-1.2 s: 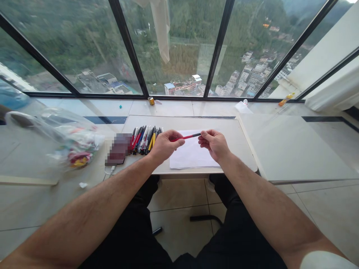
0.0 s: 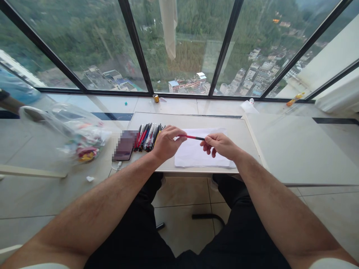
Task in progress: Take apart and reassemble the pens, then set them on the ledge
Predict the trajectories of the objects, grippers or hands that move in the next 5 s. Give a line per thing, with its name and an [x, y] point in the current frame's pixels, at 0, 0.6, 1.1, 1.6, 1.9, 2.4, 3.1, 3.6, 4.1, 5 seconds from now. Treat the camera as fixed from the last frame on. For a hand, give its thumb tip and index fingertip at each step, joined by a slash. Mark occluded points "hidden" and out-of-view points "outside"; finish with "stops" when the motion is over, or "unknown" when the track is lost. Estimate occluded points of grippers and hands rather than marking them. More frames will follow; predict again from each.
red pen barrel: [190, 137] [190, 136] [192, 136] [193, 135] [191, 139] [197, 144] [195, 150] [193, 147] [190, 141] [195, 151]
dark gray pen grip tip: [201, 139] [203, 138] [207, 135] [205, 135] [203, 137] [208, 129] [190, 134] [188, 133] [185, 131] [185, 135]
left hand: [186, 137]/[187, 137] [185, 136]/[183, 133] [184, 138]/[186, 137] [185, 136]/[186, 137] [186, 141]/[184, 145] [197, 146]/[196, 151] [191, 128]/[191, 130] [191, 125]/[193, 130] [184, 121]/[184, 125] [186, 128]/[184, 130]
right hand: [203, 138]/[202, 146] [205, 137]/[207, 146] [210, 130]/[211, 143] [209, 130]/[213, 143] [206, 132]/[214, 146] [207, 129]/[207, 138] [192, 144]/[188, 152] [193, 146]/[192, 156] [187, 143]/[188, 148] [189, 144]/[191, 147]

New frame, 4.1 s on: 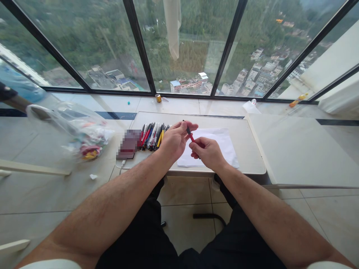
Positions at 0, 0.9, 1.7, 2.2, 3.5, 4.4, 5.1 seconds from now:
red pen barrel: [193, 140] [198, 150] [198, 151] [197, 150] [201, 150] [210, 151] [207, 153]
thin pen ink refill: hidden hidden hidden hidden [192, 138] [201, 134] [198, 137]
left hand: [187, 121]/[188, 125] [190, 128]/[187, 129] [191, 129]/[189, 131] [190, 128]/[189, 130] [187, 124]/[183, 127] [191, 136]/[186, 133] [199, 132]/[195, 132]
right hand: [190, 142]/[192, 147] [192, 143]/[194, 146] [192, 143]/[193, 147] [190, 146]/[194, 144] [195, 144]/[195, 144] [203, 141]/[204, 143] [199, 142]/[200, 143]

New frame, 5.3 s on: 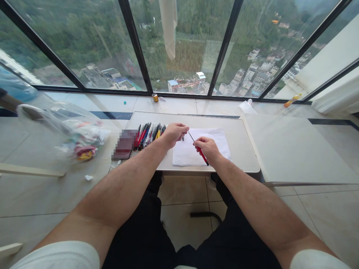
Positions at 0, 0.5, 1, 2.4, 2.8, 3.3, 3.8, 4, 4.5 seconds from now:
red pen barrel: [203, 155] [207, 154] [204, 151] [200, 140] [197, 141] [195, 138] stops
thin pen ink refill: [191, 137] [198, 136] [199, 134] [187, 138] stops
left hand: [191, 129]/[187, 130] [189, 135]/[185, 134] [200, 131]/[197, 131] [173, 131]/[171, 134] [174, 144]/[174, 145] [176, 151]/[177, 152] [174, 158]/[177, 151] [174, 159]/[176, 152] [177, 150]/[175, 151]
right hand: [195, 144]/[195, 146] [200, 142]/[201, 144] [199, 139]/[200, 140] [197, 130]/[199, 132] [194, 131]/[196, 133] [211, 151]/[211, 152] [213, 157]/[212, 150] [212, 158]/[212, 150] [210, 150]/[211, 149]

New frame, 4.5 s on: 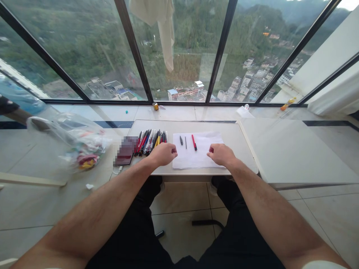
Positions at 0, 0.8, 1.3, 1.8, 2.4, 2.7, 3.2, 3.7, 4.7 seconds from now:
red pen barrel: [194, 142] [194, 142] [185, 144] [177, 150] [176, 150] [176, 150] [177, 151] [183, 154] [180, 155]
thin pen ink refill: [186, 142] [186, 142] [186, 142] [186, 142] [185, 141] [185, 140] [190, 133] [200, 131] [189, 141]
left hand: [176, 154]/[175, 156] [175, 150]/[175, 152] [182, 145]/[182, 148] [181, 144]/[180, 146] [180, 145]/[179, 146] [181, 145]/[180, 147] [183, 146]/[182, 147] [190, 151]/[190, 150] [188, 151]/[188, 151]
right hand: [208, 154]/[210, 153] [195, 145]/[199, 146] [188, 149]/[189, 150] [189, 145]/[189, 146] [187, 147]/[190, 146] [187, 146]/[189, 144] [191, 138]/[190, 140] [196, 135]/[197, 134] [191, 137]/[193, 138]

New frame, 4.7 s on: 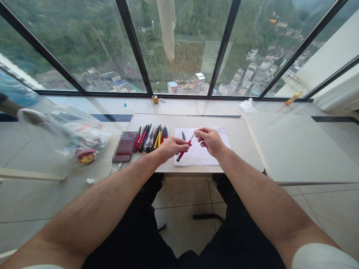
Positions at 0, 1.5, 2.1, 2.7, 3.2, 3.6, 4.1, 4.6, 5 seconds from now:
red pen barrel: [183, 152] [181, 152] [175, 148] [173, 148] [172, 148] [172, 149] [175, 151] stops
thin pen ink refill: [192, 137] [190, 138] [183, 131] [180, 131] [180, 131] [181, 131] [188, 135] [189, 136] [191, 139]
left hand: [191, 148]/[191, 147] [190, 147]/[189, 146] [182, 144]/[182, 139] [179, 142]/[180, 139] [178, 142]/[179, 139] [179, 143]/[180, 140] [183, 145]/[186, 143] [185, 147]/[187, 144] [185, 148]/[187, 146]
right hand: [194, 133]/[197, 133] [192, 133]/[194, 135] [189, 135]/[188, 133] [188, 140]/[185, 134] [188, 140]/[187, 136] [188, 136]/[188, 134] [197, 129]/[196, 127] [196, 133]/[195, 129] [197, 136]/[194, 132]

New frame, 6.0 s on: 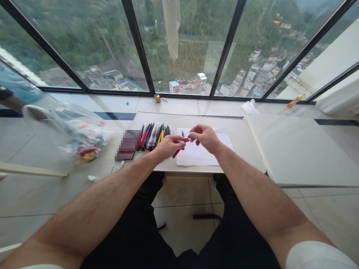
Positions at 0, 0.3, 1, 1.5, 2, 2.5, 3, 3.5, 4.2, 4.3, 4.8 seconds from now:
red pen barrel: [179, 149] [179, 149] [179, 149] [179, 149] [179, 149] [183, 140] [183, 145] stops
left hand: [188, 144]/[189, 142] [187, 143]/[189, 141] [187, 143]/[189, 141] [188, 142]/[189, 140] [188, 143]/[189, 141] [189, 139]/[188, 141] [191, 140]/[189, 143] [190, 140]/[188, 144] [191, 140]/[188, 142] [191, 140]/[188, 142] [191, 140]/[191, 134]
right hand: [188, 135]/[191, 134] [189, 134]/[191, 133] [190, 133]/[192, 132] [189, 134]/[191, 132] [188, 134]/[191, 133] [189, 131]/[192, 131] stops

